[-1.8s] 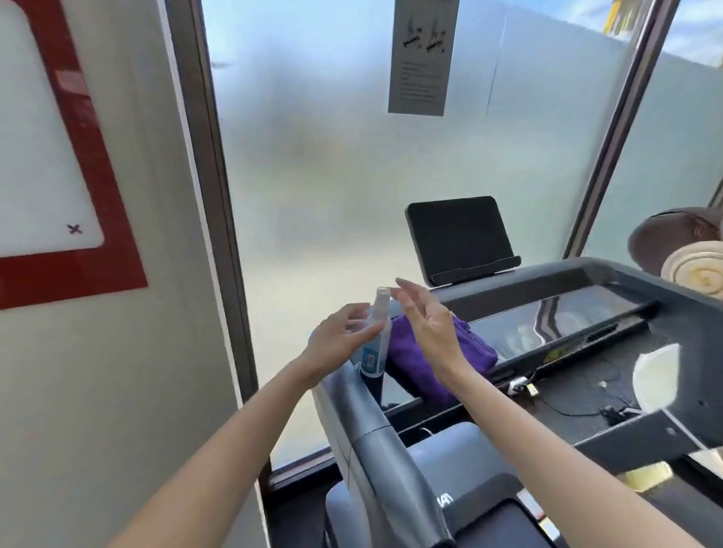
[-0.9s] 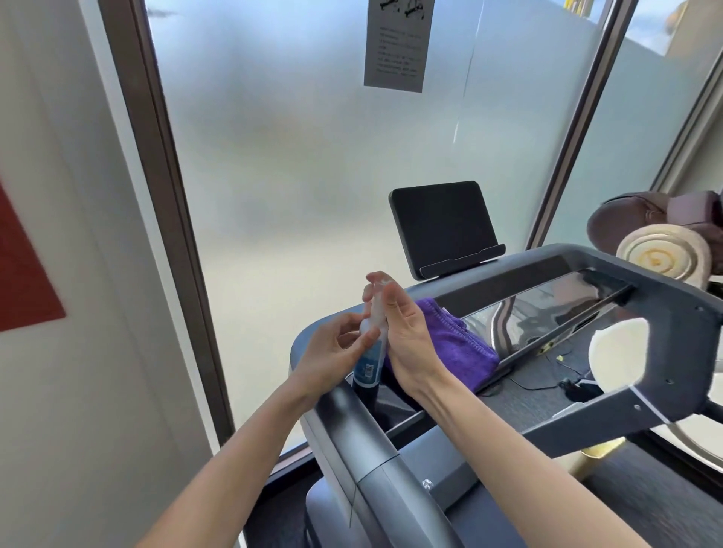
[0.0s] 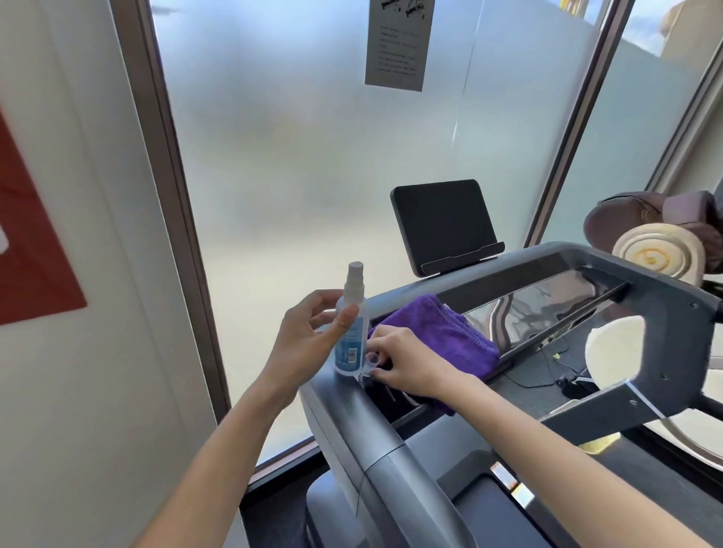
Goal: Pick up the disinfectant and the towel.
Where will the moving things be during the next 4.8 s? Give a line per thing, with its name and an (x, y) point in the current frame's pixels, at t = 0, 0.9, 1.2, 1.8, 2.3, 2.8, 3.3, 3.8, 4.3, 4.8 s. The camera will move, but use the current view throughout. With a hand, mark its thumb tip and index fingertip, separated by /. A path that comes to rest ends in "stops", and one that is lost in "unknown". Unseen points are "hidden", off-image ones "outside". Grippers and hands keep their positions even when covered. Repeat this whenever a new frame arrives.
white and blue disinfectant spray bottle: (351, 328) (419, 317) (454, 340) (465, 354) (442, 333) (425, 329) (424, 320) (443, 323) (482, 346) (494, 348)
left hand: (355, 306)/(354, 297) (427, 305)/(405, 286) (385, 271)/(383, 281) (456, 281)/(467, 278) (420, 268)/(432, 266) (421, 266)/(425, 259) (445, 260)/(441, 249) (417, 266)/(423, 251) (414, 336)/(397, 317) (438, 312)/(428, 302)
right hand: (373, 364)/(363, 363) (442, 257)/(415, 277) (459, 266)/(445, 296) (448, 285)/(435, 325) (427, 280)/(414, 284) (429, 266)/(388, 308) (442, 247)/(389, 274) (439, 251)/(420, 312) (474, 269)/(460, 341) (489, 275)/(471, 338)

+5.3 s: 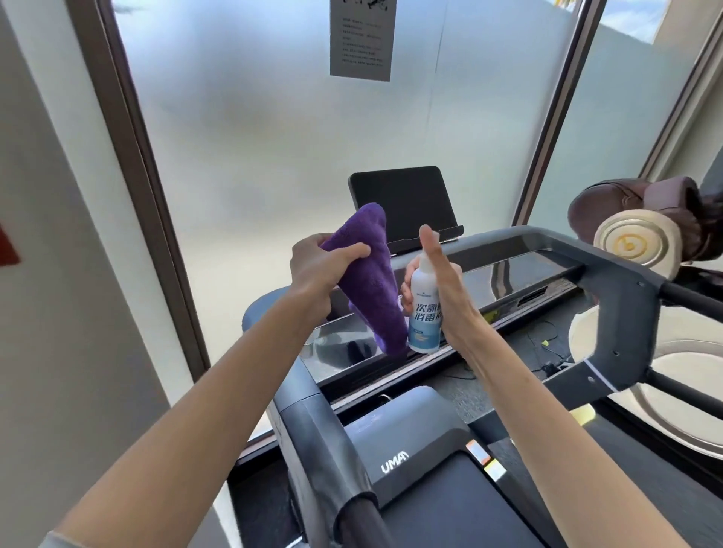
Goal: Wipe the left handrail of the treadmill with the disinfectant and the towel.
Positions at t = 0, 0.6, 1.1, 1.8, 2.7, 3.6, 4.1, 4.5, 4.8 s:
white and blue disinfectant spray bottle: (425, 303) (440, 400) outside outside outside outside hidden hidden hidden
purple towel: (371, 275) hidden hidden hidden outside hidden hidden hidden hidden
left hand: (370, 249)/(353, 242) (294, 312)/(271, 302) outside outside outside outside outside unknown
right hand: (413, 226)/(408, 283) (422, 274)/(407, 372) (478, 502)/outside outside (438, 502)/outside outside outside outside outside

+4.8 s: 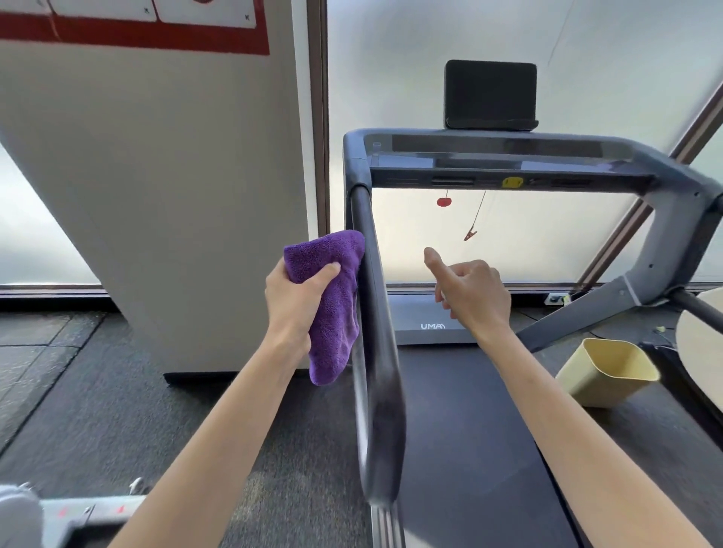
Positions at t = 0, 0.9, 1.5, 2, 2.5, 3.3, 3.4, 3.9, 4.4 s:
white and blue disinfectant spray bottle: hidden (466, 336) (419, 268) (412, 240) (429, 277) (425, 271) (417, 259) (424, 267) (457, 351)
purple towel: (331, 302) (381, 319) (370, 244) (368, 208) (368, 244) (372, 230) (371, 219) (371, 229) (383, 331)
left hand: (339, 263)/(325, 255) (417, 311)/(413, 295) (394, 237)/(384, 218) (389, 201)/(383, 191) (395, 242)/(385, 219) (395, 221)/(388, 209) (391, 211)/(382, 194) (390, 231)/(383, 209) (414, 337)/(405, 285)
right hand: (423, 247)/(443, 297) (453, 270)/(456, 341) (409, 215)/(409, 274) (405, 188)/(401, 242) (419, 217)/(416, 276) (419, 217)/(410, 271) (412, 206)/(403, 260) (420, 214)/(411, 269) (450, 287)/(440, 346)

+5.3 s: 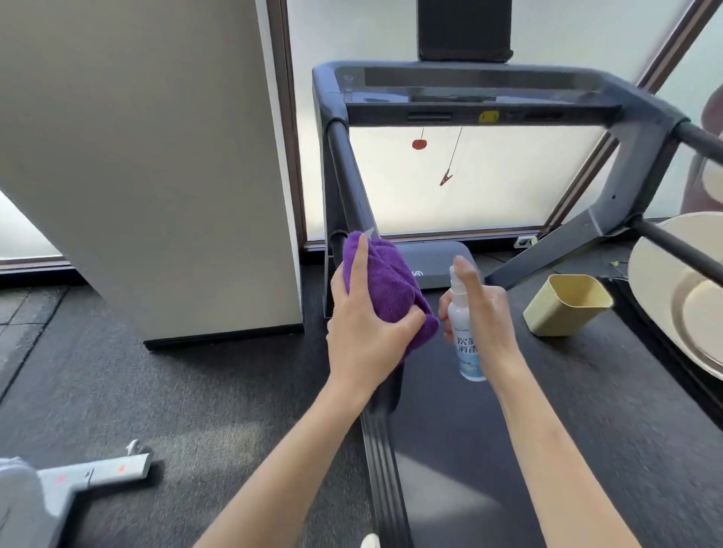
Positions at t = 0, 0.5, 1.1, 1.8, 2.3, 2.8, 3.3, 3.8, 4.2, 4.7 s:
white and blue disinfectant spray bottle: (464, 328) (450, 376) (452, 426) (451, 415) (448, 414) (438, 338) (415, 235) (392, 195) (412, 239) (428, 311)
purple towel: (389, 290) (380, 329) (324, 366) (386, 355) (385, 369) (369, 261) (353, 204) (346, 165) (358, 205) (376, 298)
left hand: (423, 304)/(369, 227) (407, 325)/(357, 257) (315, 357)/(277, 309) (425, 367)/(362, 308) (418, 385)/(360, 326) (392, 231)/(344, 202) (370, 180)/(334, 159) (371, 137)/(333, 123) (380, 192)/(342, 165) (412, 295)/(363, 233)
right hand: (454, 258)/(447, 319) (449, 307)/(430, 368) (471, 384)/(443, 428) (471, 367)/(441, 410) (466, 358)/(438, 406) (451, 281)/(425, 334) (418, 183)/(403, 238) (398, 149)/(382, 199) (418, 187)/(400, 242) (426, 252)/(422, 318)

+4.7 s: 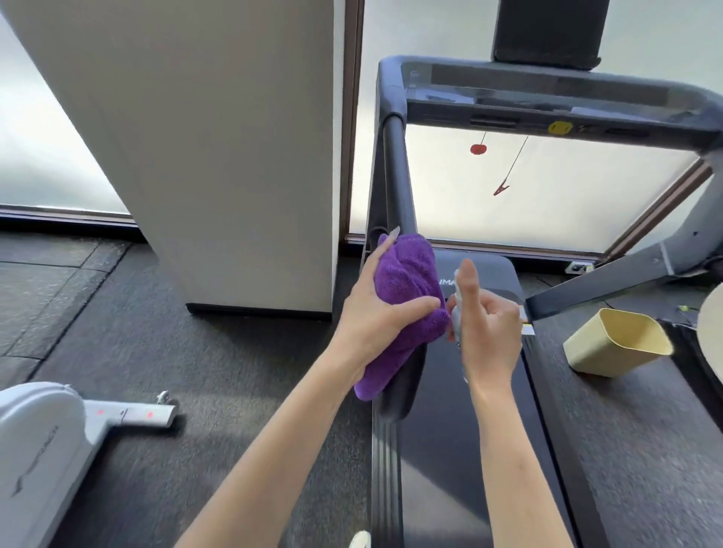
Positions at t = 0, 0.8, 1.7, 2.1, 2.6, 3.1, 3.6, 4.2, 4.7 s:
white and blue disinfectant spray bottle: (456, 322) (339, 342) (354, 283) (355, 268) (354, 278) (339, 320) (334, 354) (338, 334) (339, 313)
purple towel: (404, 299) (247, 288) (333, 209) (331, 200) (329, 199) (328, 216) (328, 229) (344, 228) (373, 245)
left hand: (442, 302)/(402, 231) (262, 275)/(252, 227) (344, 205)/(360, 181) (338, 203)/(361, 180) (337, 204)/(360, 182) (337, 220)/(363, 198) (337, 234)/(366, 210) (351, 233)/(377, 204) (371, 252)/(410, 237)
right hand: (464, 260)/(448, 329) (321, 298)/(331, 348) (375, 260)/(356, 296) (367, 241)/(354, 282) (382, 263)/(348, 280) (353, 295)/(338, 331) (354, 335)/(334, 355) (355, 311)/(337, 339) (357, 292)/(338, 313)

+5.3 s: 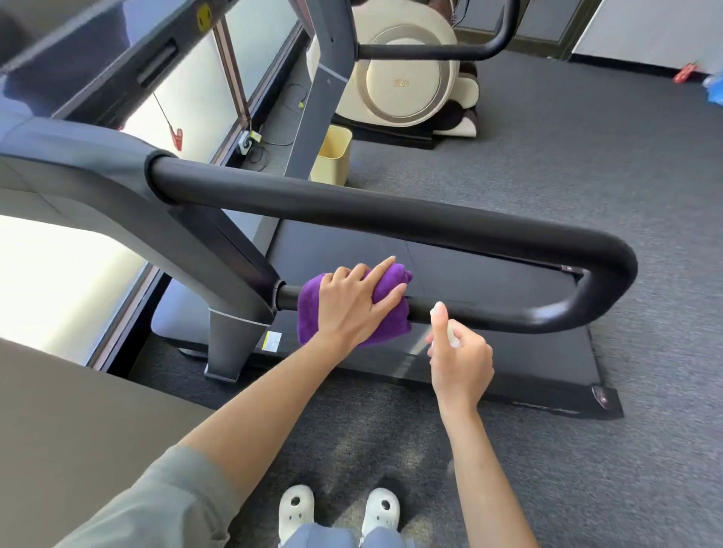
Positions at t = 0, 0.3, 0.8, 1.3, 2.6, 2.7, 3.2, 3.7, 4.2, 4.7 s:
white and blue disinfectant spray bottle: (452, 338) (441, 335) (487, 350) (510, 353) (568, 388) (564, 386) (577, 394) (562, 398) (590, 404) (585, 408)
purple towel: (356, 305) (325, 303) (402, 311) (351, 305) (471, 320) (431, 316) (498, 319) (442, 316) (554, 307) (513, 320)
left hand: (399, 284)/(384, 266) (346, 286)/(319, 284) (446, 292)/(414, 292) (389, 281)/(360, 290) (502, 347)/(484, 287) (464, 338)/(442, 285) (551, 342)/(528, 284) (486, 311)/(450, 295) (583, 277)/(548, 274) (561, 330)/(519, 290)
right hand: (443, 308)/(433, 348) (426, 306)/(424, 344) (479, 317)/(463, 356) (505, 322)/(482, 361) (587, 350)/(547, 386) (583, 346)/(545, 387) (602, 354)/(557, 394) (590, 349)/(541, 387) (623, 357)/(569, 395) (615, 359)/(562, 388)

